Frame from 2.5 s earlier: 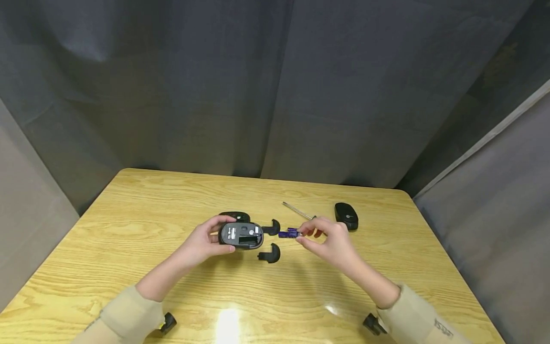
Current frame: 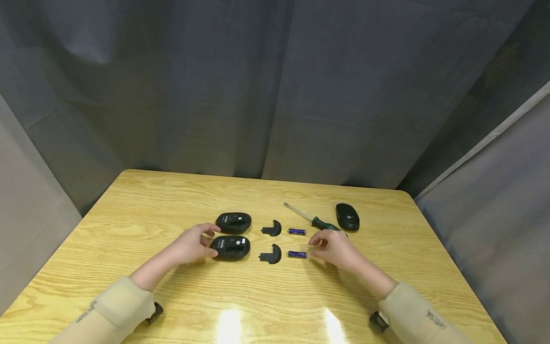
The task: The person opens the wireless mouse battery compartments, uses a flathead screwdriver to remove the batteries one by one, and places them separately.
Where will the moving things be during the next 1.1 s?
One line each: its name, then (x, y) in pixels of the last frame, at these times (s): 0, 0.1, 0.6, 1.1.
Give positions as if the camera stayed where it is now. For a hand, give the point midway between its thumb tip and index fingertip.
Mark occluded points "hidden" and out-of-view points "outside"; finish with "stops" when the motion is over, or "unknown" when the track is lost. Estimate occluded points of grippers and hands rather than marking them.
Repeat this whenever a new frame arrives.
left hand: (229, 239) (230, 236) (250, 223) (276, 207)
right hand: (317, 247) (319, 244) (332, 230) (348, 214)

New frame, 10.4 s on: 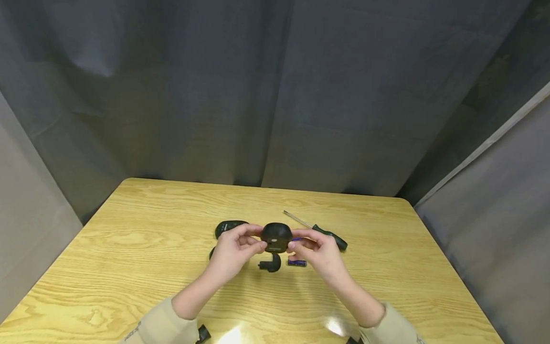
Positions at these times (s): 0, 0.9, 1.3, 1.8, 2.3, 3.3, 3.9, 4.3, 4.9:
black wireless mouse: (276, 237) (274, 253) (276, 252) (272, 259) stops
black mouse battery cover: hidden (276, 234) (279, 234) (286, 250) (291, 262) stops
left hand: (274, 236) (274, 238) (276, 239) (276, 244) (283, 244) (279, 258) stops
right hand: (297, 238) (295, 237) (296, 239) (294, 245) (286, 252) (288, 253) (285, 257) (286, 257) (289, 255)

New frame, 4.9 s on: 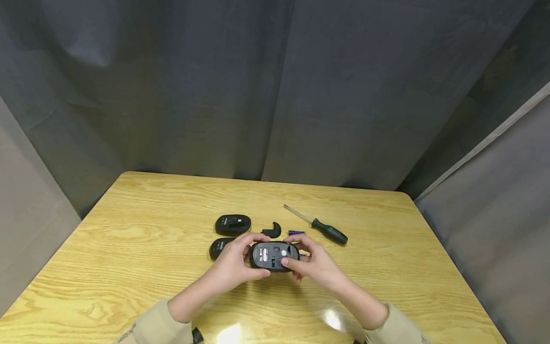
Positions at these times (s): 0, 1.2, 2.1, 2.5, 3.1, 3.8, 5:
black wireless mouse: (273, 256) (253, 249) (251, 248) (249, 245) (250, 244) (247, 242) (246, 242)
black mouse battery cover: (293, 256) (289, 268) (275, 286) (275, 288) stops
left hand: (278, 254) (258, 247) (256, 247) (254, 244) (254, 243) (250, 242) (249, 242)
right hand: (290, 250) (297, 257) (283, 277) (284, 279) (288, 273) (321, 231) (325, 224)

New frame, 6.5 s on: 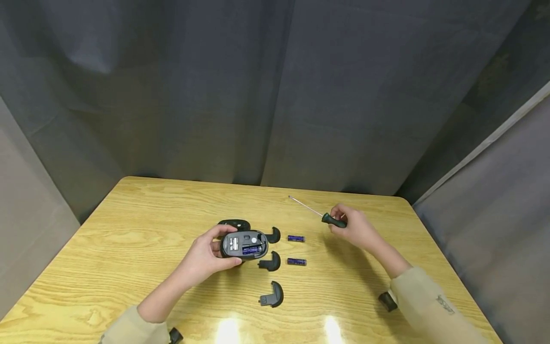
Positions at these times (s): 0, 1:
right hand: (337, 221) (346, 215)

